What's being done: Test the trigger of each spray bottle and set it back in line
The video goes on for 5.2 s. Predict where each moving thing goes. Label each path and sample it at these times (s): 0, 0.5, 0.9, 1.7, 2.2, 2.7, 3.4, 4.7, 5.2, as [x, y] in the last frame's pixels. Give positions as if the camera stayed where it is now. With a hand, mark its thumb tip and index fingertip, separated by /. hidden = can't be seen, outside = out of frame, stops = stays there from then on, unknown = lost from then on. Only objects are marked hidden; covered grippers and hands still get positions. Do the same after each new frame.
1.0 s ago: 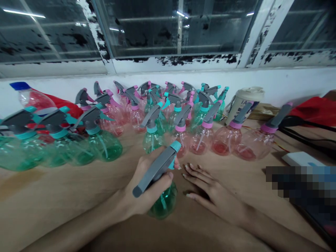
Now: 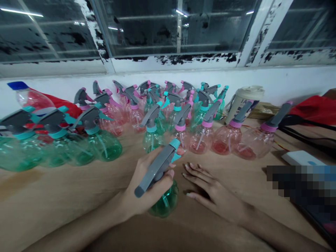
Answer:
green spray bottle: [162, 185] [161, 185] [161, 185] [161, 184] [161, 185] [163, 182] [120, 165] [127, 136] [127, 136]
green spray bottle: [152, 134] [152, 134] [152, 134] [152, 134] [152, 134] [152, 134] [152, 134] [154, 177] [173, 219]
left hand: [170, 171]/[180, 162] [171, 172]/[172, 172] [170, 170]/[181, 161] [172, 169]/[182, 160] [172, 166]/[176, 167] [177, 177]/[174, 160] [128, 162]/[122, 160] [129, 184]/[127, 160] [193, 204]/[197, 182]

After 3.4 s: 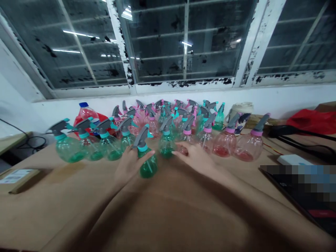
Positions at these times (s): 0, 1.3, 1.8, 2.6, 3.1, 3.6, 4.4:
green spray bottle: [145, 155] [148, 138] stops
green spray bottle: [167, 138] [169, 165] [184, 184] [187, 164] stops
left hand: [153, 151]/[148, 152] [155, 164]/[152, 151] [196, 170]/[198, 158] [199, 154]/[198, 146] [195, 152]/[197, 150] stops
right hand: [175, 152]/[175, 144] [163, 170]/[175, 158] [178, 215]/[184, 176] [206, 178]/[200, 164] [207, 179]/[200, 164] stops

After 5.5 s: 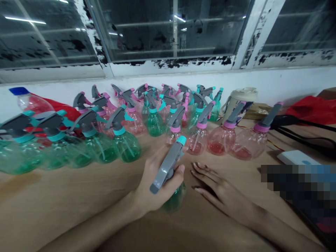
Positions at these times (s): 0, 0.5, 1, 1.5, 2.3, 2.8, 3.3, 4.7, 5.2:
left hand: [182, 166]/[187, 156] [181, 166]/[183, 163] [181, 165]/[183, 160] [181, 166]/[186, 155] [181, 166]/[183, 165] [181, 167]/[184, 162] [181, 166]/[181, 164] [185, 163]/[180, 160] [181, 173]/[173, 155]

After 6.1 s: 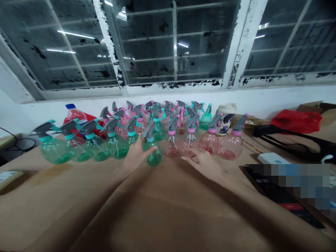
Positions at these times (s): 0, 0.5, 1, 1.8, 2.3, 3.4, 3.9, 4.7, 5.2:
green spray bottle: [152, 145] [153, 140] stops
pink spray bottle: [172, 138] [172, 139] [173, 140] [170, 181] [162, 164] stops
left hand: [155, 146]/[148, 137] [156, 140]/[152, 135] [152, 145]/[145, 131] [178, 166]/[180, 154] [167, 152]/[172, 147] [169, 152]/[174, 143] [169, 152]/[174, 145] [168, 153]/[172, 152] [169, 153]/[174, 148]
right hand: [186, 158]/[185, 151] [169, 148]/[178, 133] [168, 149]/[178, 137] [169, 218]/[175, 174] [189, 177]/[187, 164] [191, 180]/[187, 164] stops

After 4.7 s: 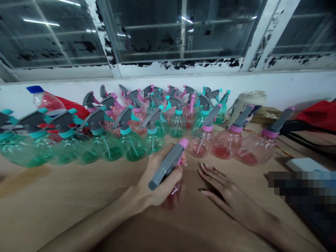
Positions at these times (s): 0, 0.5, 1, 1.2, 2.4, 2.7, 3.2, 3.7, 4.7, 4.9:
left hand: [179, 167]/[185, 166] [181, 165]/[188, 157] [181, 165]/[190, 155] [181, 166]/[189, 154] [183, 165]/[189, 157] [184, 165]/[190, 156] [184, 166]/[188, 159] [184, 164]/[189, 159] [184, 165]/[188, 165] [184, 163]/[186, 163]

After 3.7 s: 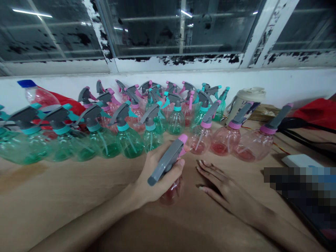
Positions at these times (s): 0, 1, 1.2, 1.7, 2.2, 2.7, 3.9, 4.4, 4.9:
pink spray bottle: [169, 176] [168, 177] [168, 177] [169, 176] [173, 179] [173, 185] [178, 135] stops
pink spray bottle: [203, 132] [203, 132] [203, 132] [203, 132] [203, 132] [203, 132] [205, 135] [217, 164] [200, 202]
left hand: [182, 161]/[187, 156] [182, 162]/[186, 161] [182, 160]/[184, 160] [183, 164]/[188, 150] [186, 171]/[181, 142] [176, 189]/[169, 161] [180, 139]/[173, 129] [179, 152]/[173, 134] [223, 198]/[218, 162]

